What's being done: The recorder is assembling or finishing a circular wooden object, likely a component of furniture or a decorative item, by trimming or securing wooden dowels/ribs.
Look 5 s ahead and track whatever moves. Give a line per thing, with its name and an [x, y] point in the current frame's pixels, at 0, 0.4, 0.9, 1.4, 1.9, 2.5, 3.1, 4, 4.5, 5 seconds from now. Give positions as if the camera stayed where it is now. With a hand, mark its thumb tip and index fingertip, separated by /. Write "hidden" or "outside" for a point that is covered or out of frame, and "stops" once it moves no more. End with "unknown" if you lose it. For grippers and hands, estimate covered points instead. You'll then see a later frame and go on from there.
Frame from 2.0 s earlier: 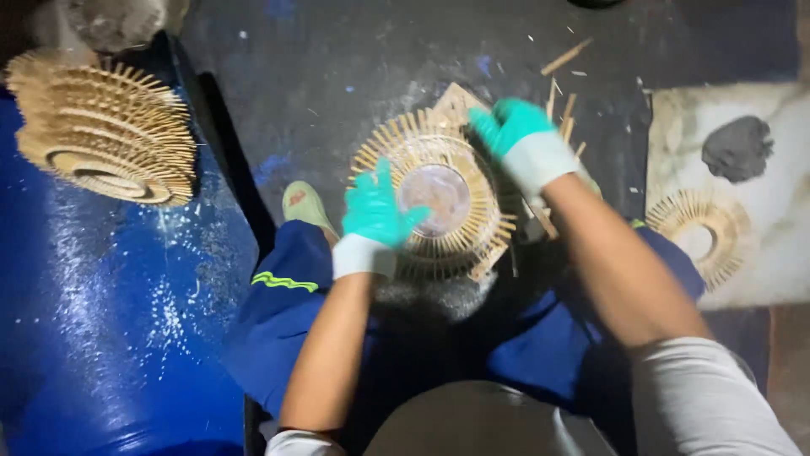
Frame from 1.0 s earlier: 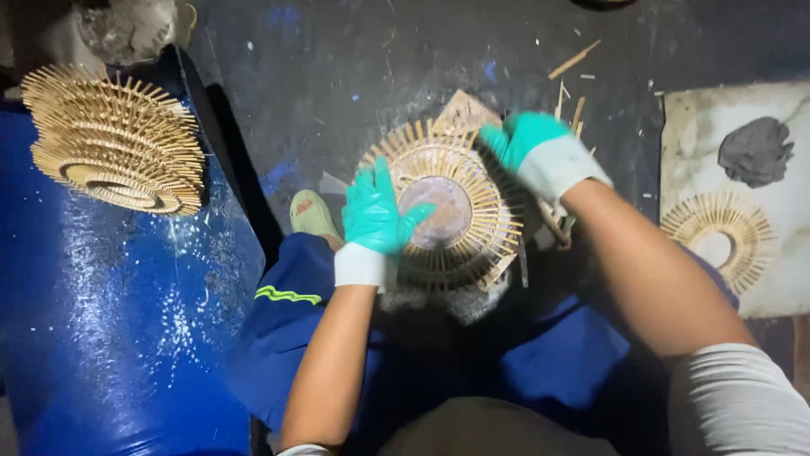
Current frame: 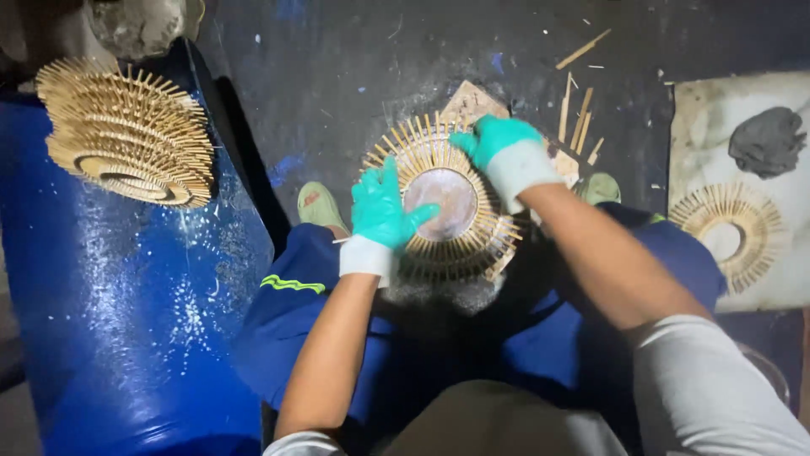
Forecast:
round bamboo sunburst frame: [439, 203] [454, 189] [451, 183] [453, 187] [463, 217] [472, 221] [463, 202] [451, 195] [453, 190] [453, 205]
left hand: [435, 206]/[385, 154] [394, 176]/[385, 165] [390, 179]/[383, 181] [424, 189]/[389, 150] [462, 147]/[459, 143] [465, 150]/[462, 143] [407, 163]/[404, 157] [468, 225]/[426, 161] [466, 213]/[444, 154] [469, 212]/[452, 132]
right hand: [460, 127]/[483, 132] [605, 126]/[605, 155] [599, 104]/[617, 114] [529, 140]/[542, 156] [484, 155]/[504, 158] [485, 151]/[499, 155] [574, 121]/[585, 128] [514, 196]/[555, 156] [538, 200]/[550, 165] [491, 158]/[510, 166]

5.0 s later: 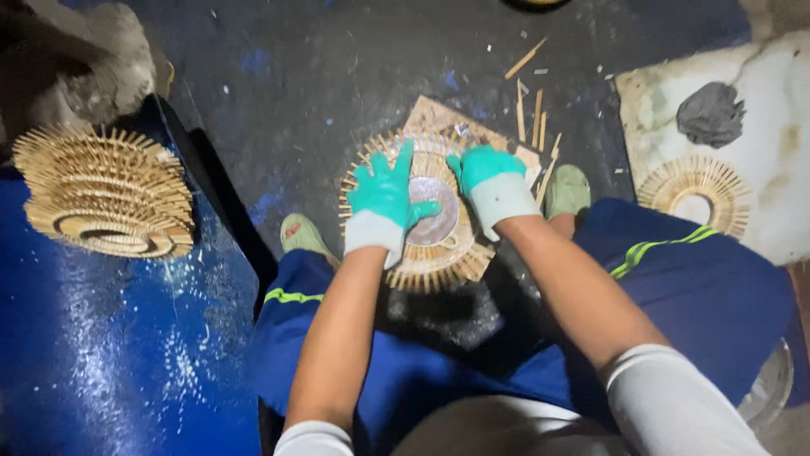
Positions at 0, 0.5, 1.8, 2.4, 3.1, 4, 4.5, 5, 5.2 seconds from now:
round bamboo sunburst frame: [421, 212] [431, 214] [420, 200] [421, 212] [408, 194] [408, 184] stops
long dark machete blade: hidden hidden [509, 115] [573, 113] [504, 120] [487, 132] [493, 138] [504, 137] [582, 176]
thin bamboo measuring stick: hidden hidden hidden [463, 208] [533, 164] [517, 168] [520, 169] [512, 172] [540, 211]
left hand: [436, 215]/[407, 141] [438, 225]/[413, 153] [443, 196]/[424, 156] [419, 176]/[417, 175] [431, 222]/[403, 167] [430, 221]/[405, 165] [427, 221]/[412, 168] [432, 212]/[409, 156] [436, 213]/[406, 155]
right hand: [451, 161]/[472, 166] [467, 152]/[482, 159] [542, 182]/[520, 194] [551, 164]/[550, 147] [509, 170]/[532, 154] [496, 175]/[518, 168] [498, 177]/[519, 170] [499, 168]/[507, 165] [562, 190]/[527, 200]

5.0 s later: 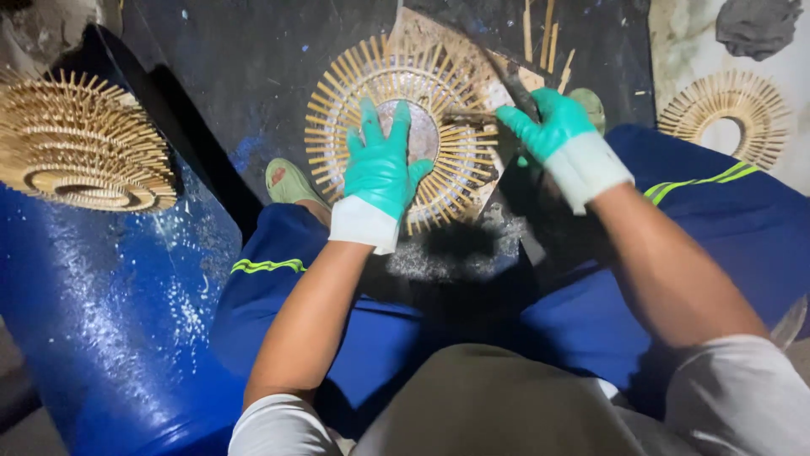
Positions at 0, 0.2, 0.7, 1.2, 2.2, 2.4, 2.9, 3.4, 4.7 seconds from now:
long dark machete blade: [509, 79] [594, 128] [522, 267] [528, 265] [519, 80] [542, 78] [521, 80] [538, 86] [665, 179]
thin bamboo measuring stick: [516, 120] [542, 169] hidden hidden [538, 135] [548, 118] [537, 126] [536, 125] [515, 172]
left hand: [427, 166]/[400, 103] [431, 168]/[397, 101] [439, 158]/[379, 98] [432, 176]/[399, 103] [421, 179]/[425, 110] [433, 171]/[405, 97] [426, 183]/[422, 107] [429, 180]/[427, 112] [422, 189]/[439, 131]
right hand: [502, 115]/[512, 112] [569, 145]/[529, 155] [522, 245]/[494, 265] [523, 244]/[491, 253] [512, 136]/[531, 132] [522, 111]/[539, 117] [508, 123]/[534, 117] [514, 113]/[524, 116] [517, 173]/[508, 162]

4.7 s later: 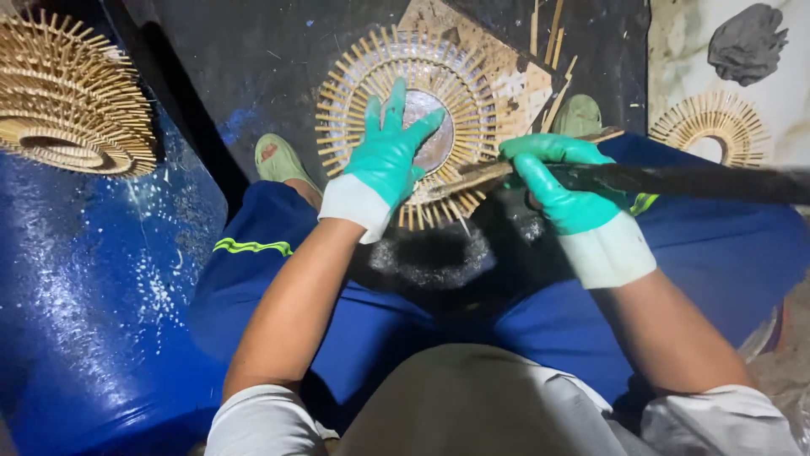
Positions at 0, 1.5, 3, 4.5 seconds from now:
long dark machete blade: [671, 181] [659, 116] [544, 80] [541, 78]
thin bamboo measuring stick: [519, 165] [508, 142] [532, 139] [532, 120]
left hand: [421, 176]/[442, 117] [435, 169]/[417, 96] [417, 180]/[437, 110] [426, 175]/[433, 103]
right hand: [521, 165]/[513, 153] [524, 125]/[524, 121] [505, 134]/[530, 121] [503, 117]/[523, 106]

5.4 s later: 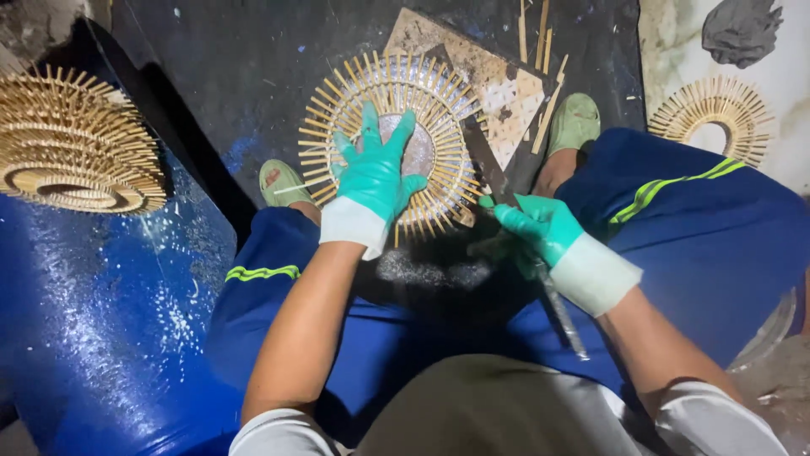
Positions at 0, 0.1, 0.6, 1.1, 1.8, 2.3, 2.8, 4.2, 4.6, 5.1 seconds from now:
round bamboo sunburst frame: [394, 146] [393, 141] [397, 141] [395, 137] [396, 132] [397, 132] [389, 129] [398, 128] [401, 134] [403, 138]
long dark machete blade: [516, 222] [520, 229] [578, 99] [518, 79] [516, 82] [543, 103] [520, 240] [527, 87] [544, 90] [523, 95]
thin bamboo measuring stick: [539, 122] [541, 122] [554, 120] [518, 127] [523, 121] [518, 150] hidden [525, 129] [543, 126] [526, 135]
left hand: [423, 188]/[412, 118] [423, 187]/[413, 115] [420, 185]/[419, 115] [422, 182]/[420, 112] [418, 184]/[413, 114] [422, 174]/[415, 111] [417, 170]/[418, 111] [424, 175]/[417, 107] [427, 185]/[433, 128] [428, 182]/[415, 107]
right hand: [502, 211]/[500, 229] [506, 203]/[487, 201] [547, 118]/[559, 91] [488, 131]/[506, 105] [489, 125]/[511, 106] [510, 148]/[516, 153] [514, 214]/[489, 224] [492, 134]/[513, 113] [510, 133]/[539, 128] [497, 141]/[515, 121]

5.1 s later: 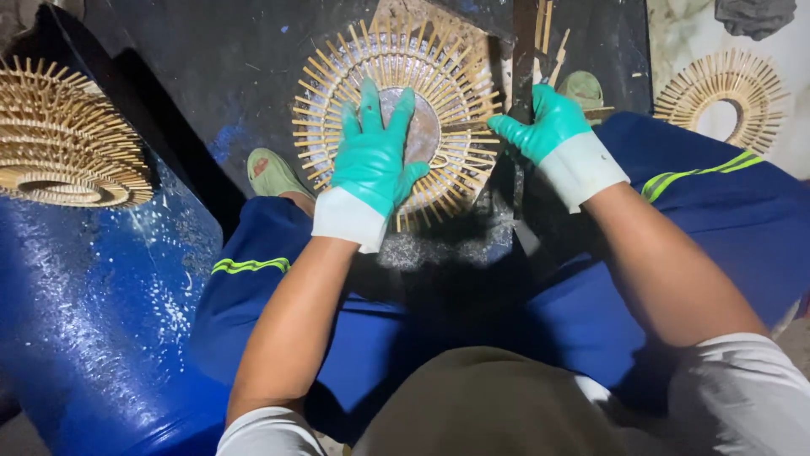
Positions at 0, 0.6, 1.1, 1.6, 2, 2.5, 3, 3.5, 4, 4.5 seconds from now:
long dark machete blade: [523, 76] [517, 72] [518, 72] [508, 74] [506, 70] [497, 66] [496, 63] stops
thin bamboo measuring stick: [526, 119] [526, 113] [530, 109] [523, 117] [522, 110] [523, 111] [522, 98] stops
left hand: [424, 172]/[408, 92] [427, 173]/[405, 92] [428, 177]/[398, 100] [423, 179]/[406, 101] [423, 180]/[401, 99] [415, 179]/[412, 106] [416, 177]/[402, 98] [422, 176]/[398, 94] [411, 182]/[406, 107] [416, 171]/[400, 94]
right hand: [495, 125]/[514, 104] [491, 121]/[515, 99] [494, 117]/[522, 97] [489, 128]/[512, 106] [490, 121]/[516, 96] [487, 128]/[514, 100] [484, 117]/[519, 96] [483, 111]/[513, 88] [483, 122]/[517, 98] [480, 112]/[505, 87]

